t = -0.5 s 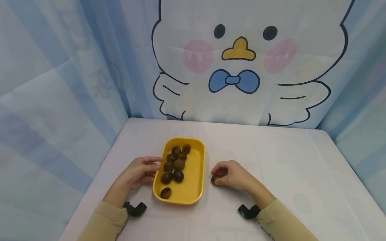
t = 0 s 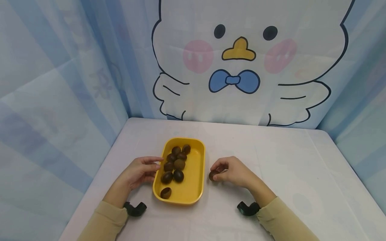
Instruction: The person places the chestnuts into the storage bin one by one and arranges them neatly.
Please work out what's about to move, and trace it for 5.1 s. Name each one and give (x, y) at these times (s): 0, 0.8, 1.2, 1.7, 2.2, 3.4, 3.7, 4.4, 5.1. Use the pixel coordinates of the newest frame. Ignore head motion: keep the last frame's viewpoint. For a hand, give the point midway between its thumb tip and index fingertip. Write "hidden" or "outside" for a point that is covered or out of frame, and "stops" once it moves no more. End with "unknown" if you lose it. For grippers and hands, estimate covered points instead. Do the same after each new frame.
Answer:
brown chestnut: (213, 176) (206, 166) (198, 163) (185, 161) (174, 172) (172, 186) (172, 187) (170, 188) (179, 194)
right hand: (213, 174) (205, 165) (197, 162) (183, 161) (175, 169) (173, 186) stops

